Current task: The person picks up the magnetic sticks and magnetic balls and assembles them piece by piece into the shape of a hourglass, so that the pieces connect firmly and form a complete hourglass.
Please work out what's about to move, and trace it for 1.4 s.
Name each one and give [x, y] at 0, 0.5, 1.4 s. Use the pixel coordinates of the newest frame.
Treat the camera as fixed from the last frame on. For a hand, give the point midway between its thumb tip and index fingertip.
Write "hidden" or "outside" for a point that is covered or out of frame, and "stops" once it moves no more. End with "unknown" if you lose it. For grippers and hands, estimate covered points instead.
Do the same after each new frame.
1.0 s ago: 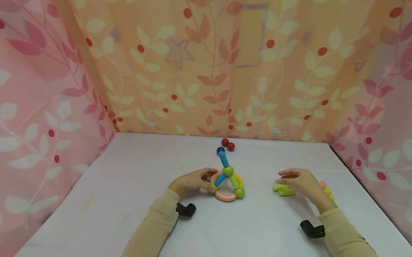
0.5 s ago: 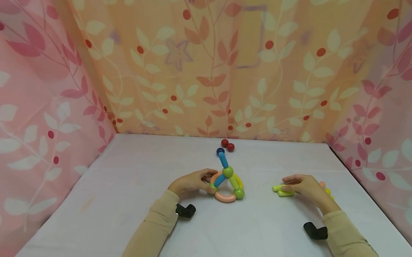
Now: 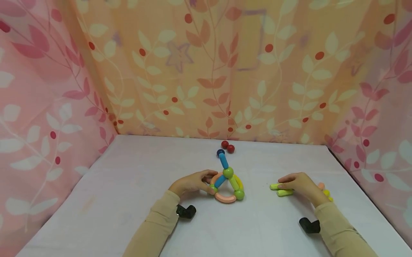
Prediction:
light green magnetic stick: [277, 186] [273, 181] [239, 160]
right hand: [278, 184] [272, 182] [239, 160]

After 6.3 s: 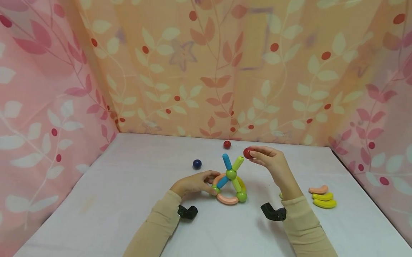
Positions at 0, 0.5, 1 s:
left hand: [219, 186] [219, 185] [212, 181]

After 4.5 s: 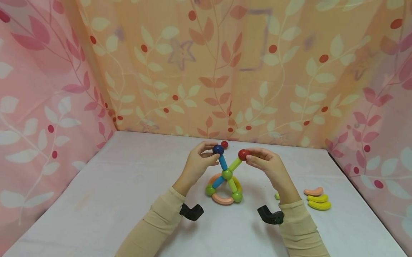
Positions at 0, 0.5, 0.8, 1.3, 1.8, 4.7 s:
left hand: [219, 150] [218, 151] [224, 161] [228, 164] stops

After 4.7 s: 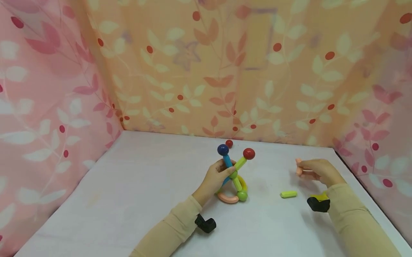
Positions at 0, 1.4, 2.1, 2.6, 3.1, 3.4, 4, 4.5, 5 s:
red magnetic ball: [249, 153] [249, 153] [249, 153] [249, 153] [249, 153] [249, 153] [251, 156] [244, 148] [242, 147]
pink curved magnetic stick: hidden [252, 141] [239, 141] [237, 144] [237, 145] [239, 146] [238, 146] [230, 145] [228, 145]
left hand: [235, 165] [231, 160] [221, 148] stops

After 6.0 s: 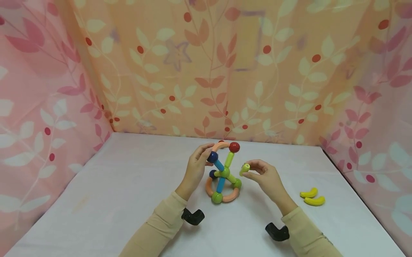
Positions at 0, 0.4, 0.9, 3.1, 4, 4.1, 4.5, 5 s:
light green magnetic stick: [245, 169] [232, 167] [230, 167] stops
red magnetic ball: [221, 142] [221, 142] [221, 142] hidden [241, 157] [239, 158] [236, 161] [234, 160]
right hand: [244, 170] [231, 166] [231, 167] [227, 148] [242, 156] [240, 156] [236, 159] [234, 159]

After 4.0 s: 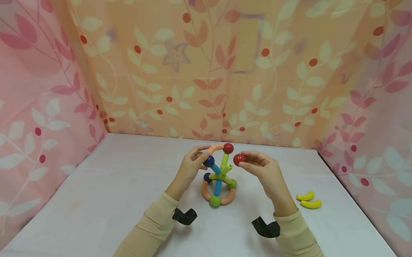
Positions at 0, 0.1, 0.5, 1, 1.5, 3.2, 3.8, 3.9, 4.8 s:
yellow curved magnetic stick: [306, 197] [306, 197] [306, 197] [306, 197] [306, 197] [304, 197] [299, 196] [295, 193] [255, 158]
right hand: [241, 158] [239, 159] [235, 161] [232, 161] [234, 161] [307, 192] [299, 192] unknown

